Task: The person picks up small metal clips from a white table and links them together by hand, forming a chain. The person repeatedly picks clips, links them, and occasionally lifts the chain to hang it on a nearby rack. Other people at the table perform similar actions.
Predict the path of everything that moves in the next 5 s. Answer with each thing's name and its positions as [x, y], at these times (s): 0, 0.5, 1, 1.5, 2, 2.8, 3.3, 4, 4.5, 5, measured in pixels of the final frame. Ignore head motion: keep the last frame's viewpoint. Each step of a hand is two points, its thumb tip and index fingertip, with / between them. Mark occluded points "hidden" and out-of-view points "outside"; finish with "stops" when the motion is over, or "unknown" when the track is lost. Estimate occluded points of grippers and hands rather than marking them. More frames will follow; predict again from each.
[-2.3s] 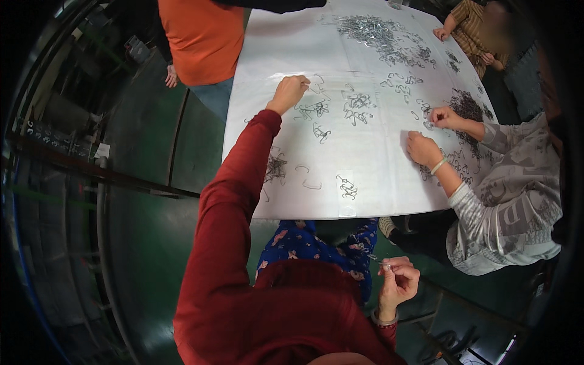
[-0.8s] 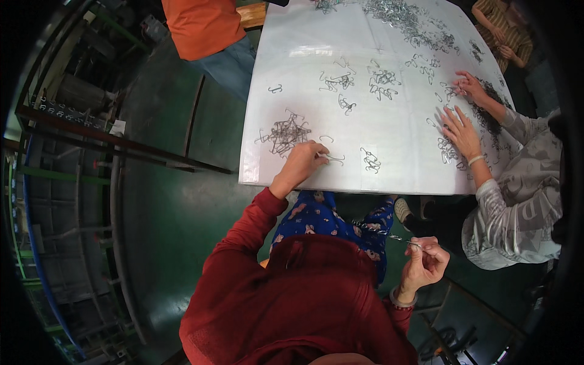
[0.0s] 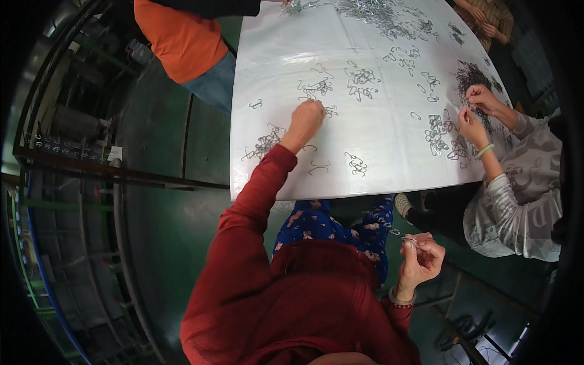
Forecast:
left hand: [321, 113]/[319, 112] [314, 109]/[316, 106] [252, 146]/[254, 145] [262, 121]/[264, 115] [314, 104]/[311, 103] [271, 132]/[272, 131] [325, 106]/[327, 105] [352, 149]/[352, 146] [318, 104]/[316, 102] [349, 118]/[349, 117]

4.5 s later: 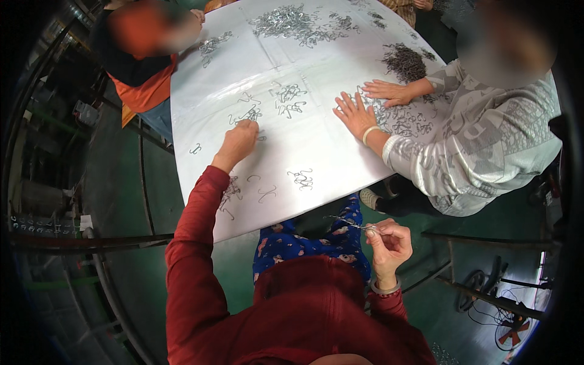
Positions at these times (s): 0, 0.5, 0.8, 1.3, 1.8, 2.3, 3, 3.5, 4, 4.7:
chain of linked metal clips: [354, 224] [360, 230] [361, 217] [372, 209] [355, 213] [355, 218] [357, 200] [339, 196] [346, 205] [376, 197]
small metal S-hook: hidden [285, 133] [352, 199] [378, 202] hidden hidden hidden hidden hidden hidden
small metal clip: hidden hidden hidden hidden [317, 123] [313, 112] [362, 191] [362, 184] hidden hidden
small metal S-hook: hidden hidden hidden hidden [258, 139] [258, 139] [258, 139] [264, 136] [293, 129] [397, 182]
left hand: [254, 131]/[252, 130] [284, 137]/[285, 136] [344, 200]/[343, 196] [368, 208]/[369, 202] [350, 216]/[350, 211] [352, 218]/[353, 213] [356, 199]/[356, 193] [263, 134]/[262, 133] [292, 130]/[293, 129] [390, 181]/[393, 171]
right hand: [368, 231]/[382, 229] [371, 231]/[385, 229] [364, 222]/[375, 218] [367, 214]/[380, 205] [321, 124]/[319, 120] [318, 111]/[316, 111] [370, 185]/[369, 181] [374, 186]/[368, 177] [374, 191]/[372, 184] [392, 189]/[398, 176]

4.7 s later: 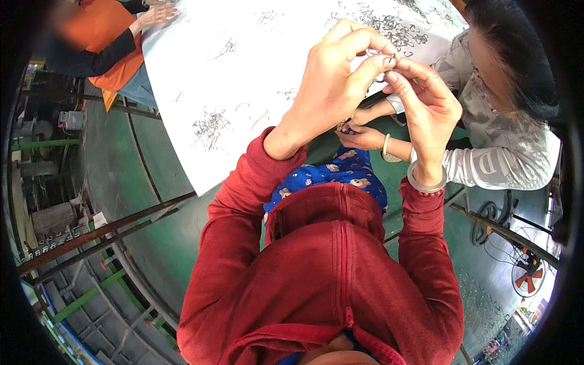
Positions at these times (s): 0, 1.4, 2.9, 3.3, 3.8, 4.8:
chain of linked metal clips: [374, 87] [540, 285] hidden hidden hidden hidden
left hand: [385, 63]/[386, 54] [514, 144]/[522, 134] [373, 111]/[381, 105] [378, 115]/[385, 110] [372, 153]/[369, 144] [213, 69]/[215, 70]

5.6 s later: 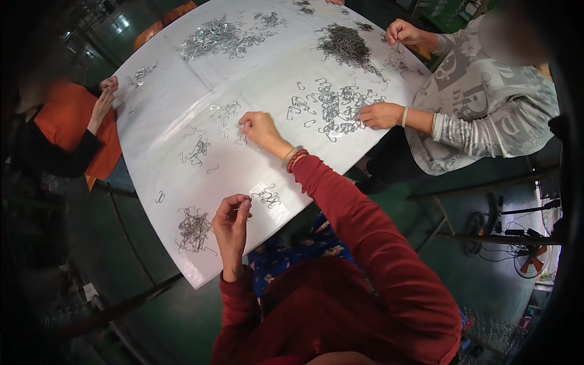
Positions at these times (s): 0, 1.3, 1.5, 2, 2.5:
small metal S-hook: [249, 198] [253, 197] [251, 198] [258, 205] [261, 200]
small metal clip: [241, 127] [285, 153] [284, 146] [292, 151] [285, 152]
left hand: [246, 200]/[245, 199] [247, 200]/[247, 196] [246, 202]/[245, 198] [254, 210]/[253, 206] [258, 203]/[256, 196]
right hand: [246, 130]/[243, 127] [293, 152]/[286, 147] [293, 153]/[287, 141] [294, 155]/[292, 152] [290, 154]/[288, 153]

